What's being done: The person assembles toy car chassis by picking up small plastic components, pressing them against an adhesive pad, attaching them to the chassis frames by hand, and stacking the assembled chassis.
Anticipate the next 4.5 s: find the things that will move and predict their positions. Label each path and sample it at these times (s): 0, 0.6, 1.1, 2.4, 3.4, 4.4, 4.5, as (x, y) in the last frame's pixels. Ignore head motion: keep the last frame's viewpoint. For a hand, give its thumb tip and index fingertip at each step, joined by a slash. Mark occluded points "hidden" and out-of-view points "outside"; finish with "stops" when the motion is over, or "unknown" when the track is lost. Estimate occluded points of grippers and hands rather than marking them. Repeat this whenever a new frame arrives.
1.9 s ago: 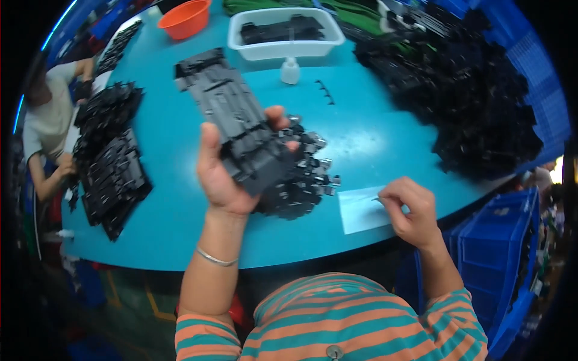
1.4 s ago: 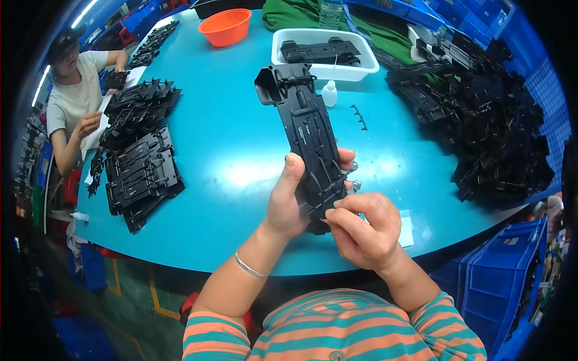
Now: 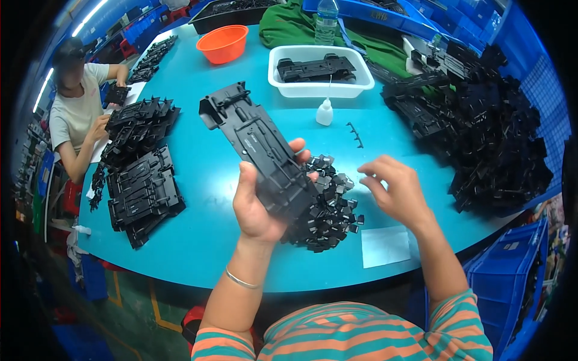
black toy car chassis: (260, 152) (263, 153) (263, 153) (268, 153) (289, 162) stops
small black plastic part: hidden (364, 173) (402, 233) (398, 238) (351, 226) (358, 227) (353, 225)
left hand: (236, 160)/(280, 135) (240, 157)/(287, 137) (229, 158)/(278, 135) (232, 157)/(281, 134) (256, 170)/(316, 156) (247, 172)/(319, 157) (247, 173)/(320, 158)
right hand: (368, 180)/(362, 170) (366, 177)/(367, 176) (405, 231)/(404, 227) (404, 238)/(403, 237) (364, 223)/(362, 220) (373, 231)/(372, 226) (366, 229)/(367, 224)

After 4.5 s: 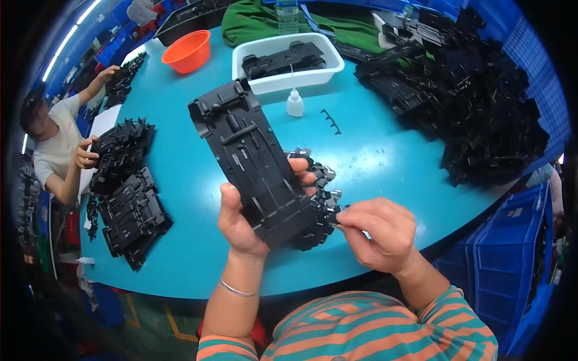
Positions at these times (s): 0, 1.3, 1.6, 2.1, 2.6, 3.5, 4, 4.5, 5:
black toy car chassis: (254, 164) (256, 160) (256, 162) (257, 163) (266, 160) (115, 205) (123, 197) stops
black toy car chassis: hidden hidden hidden hidden hidden hidden (402, 84) (428, 191) (295, 207)
small black plastic part: (333, 218) (313, 210) (313, 211) (313, 211) (318, 207) hidden hidden hidden hidden
left hand: (212, 186)/(287, 155) (234, 200)/(302, 163) (234, 201)/(301, 161) (239, 206)/(304, 165) (245, 199)/(309, 162) (85, 191)/(102, 196) (136, 204)/(132, 196) (324, 226)/(330, 206) (317, 256)/(309, 179)
right hand: (350, 221)/(347, 216) (327, 215)/(324, 210) (327, 215)/(324, 210) (329, 216)/(324, 211) (331, 213)/(329, 206) (406, 187)/(407, 178) (407, 106)/(400, 96) (473, 186)/(476, 173) (358, 232)/(349, 223)

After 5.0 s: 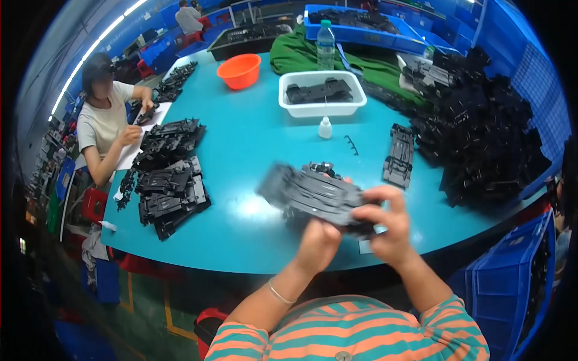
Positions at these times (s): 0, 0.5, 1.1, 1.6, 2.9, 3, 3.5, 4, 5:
black toy car chassis: (316, 197) (268, 157) (277, 159) (280, 162) stops
small black plastic part: hidden (346, 182) (375, 200) (385, 231) (400, 208) (400, 208) (387, 232) (390, 231) (406, 216)
left hand: (328, 229)/(329, 180) (231, 153)/(273, 133) (245, 154)/(288, 134) (249, 153)/(292, 137) stops
right hand: (363, 226)/(355, 213) (352, 188)/(350, 181) (380, 200)/(379, 196) (393, 233)/(393, 230) (402, 207)/(399, 209) (401, 206)/(399, 210) (396, 235)/(393, 230) (397, 233)/(395, 229) (407, 214)/(405, 217)

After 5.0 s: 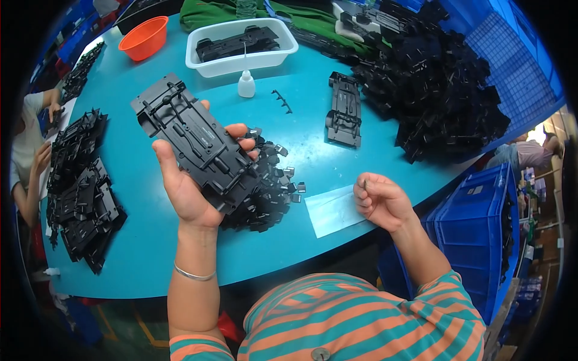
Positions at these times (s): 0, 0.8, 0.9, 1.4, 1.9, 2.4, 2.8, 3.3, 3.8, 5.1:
black toy car chassis: (196, 143) (229, 146) (248, 147) (265, 166) (184, 152) (217, 139) (217, 138) (218, 136) (206, 134) (203, 129)
small black plastic part: (365, 184) (319, 126) (299, 83) (260, 56) (292, 100) (261, 204) (258, 204) (256, 205) hidden hidden
left hand: (150, 144)/(206, 105) (187, 142)/(249, 114) (208, 144)/(270, 126) (250, 146)/(273, 133) (179, 169)/(216, 110) (201, 144)/(240, 111) (205, 145)/(241, 111) (210, 147)/(242, 113) (192, 144)/(232, 114) (179, 140)/(229, 115)
right hand: (366, 181)/(364, 185) (327, 115)/(327, 119) (309, 78)/(308, 80) (263, 51)/(263, 57) (294, 99)/(296, 103) (274, 209)/(267, 208) (274, 208)/(263, 207) (273, 213)/(262, 209) (276, 189)/(267, 177) (347, 181)/(342, 179)

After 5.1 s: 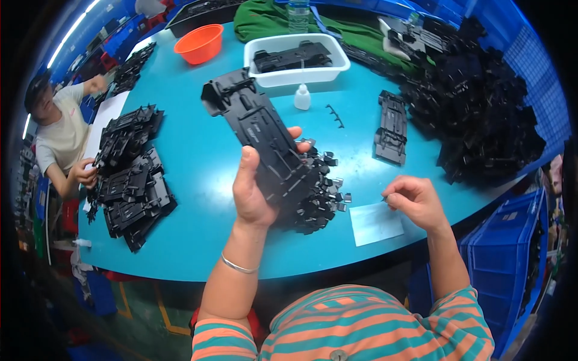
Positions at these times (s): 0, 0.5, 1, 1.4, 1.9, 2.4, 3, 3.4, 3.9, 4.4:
black toy car chassis: (260, 137) (255, 141) (255, 141) (258, 140) (261, 142) (265, 144) stops
small black plastic part: (384, 198) (385, 207) (377, 218) (377, 219) (382, 217) (394, 201) (379, 217) (379, 223) (389, 204) (397, 195)
left hand: (238, 145)/(284, 127) (232, 146)/(278, 129) (230, 145)/(271, 124) (233, 145)/(279, 128) (233, 145)/(279, 128) (234, 147)/(285, 132) (237, 144)/(286, 128) (238, 145)/(284, 130) (242, 147)/(292, 135) (241, 147)/(291, 134)
right hand: (386, 196)/(382, 193) (390, 205)/(384, 202) (387, 217)/(384, 215) (389, 223)/(387, 221) (390, 217)/(386, 214) (396, 198)/(392, 198) (390, 221)/(389, 216) (392, 227)/(389, 220) (393, 204)/(390, 202) (399, 192)/(396, 195)

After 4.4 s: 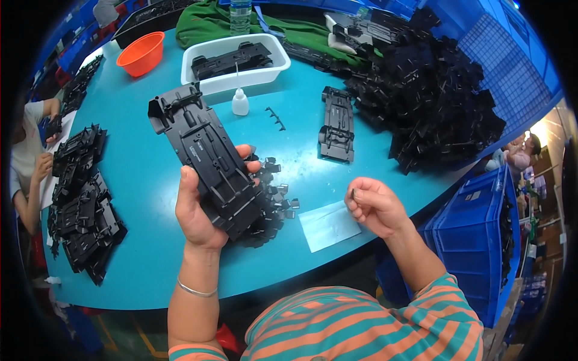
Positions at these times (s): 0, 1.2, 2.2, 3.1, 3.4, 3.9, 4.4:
black toy car chassis: (206, 160) hidden (215, 161) (220, 159) stops
small black plastic part: (352, 194) (338, 224) (347, 209) (335, 206) (288, 207) (280, 207) (277, 208)
right hand: (354, 191)/(351, 194) (350, 225)/(348, 221) (350, 209)/(348, 210) (338, 208)/(336, 203) (302, 210)/(299, 207) (295, 210)/(289, 205) (294, 213)/(287, 207)

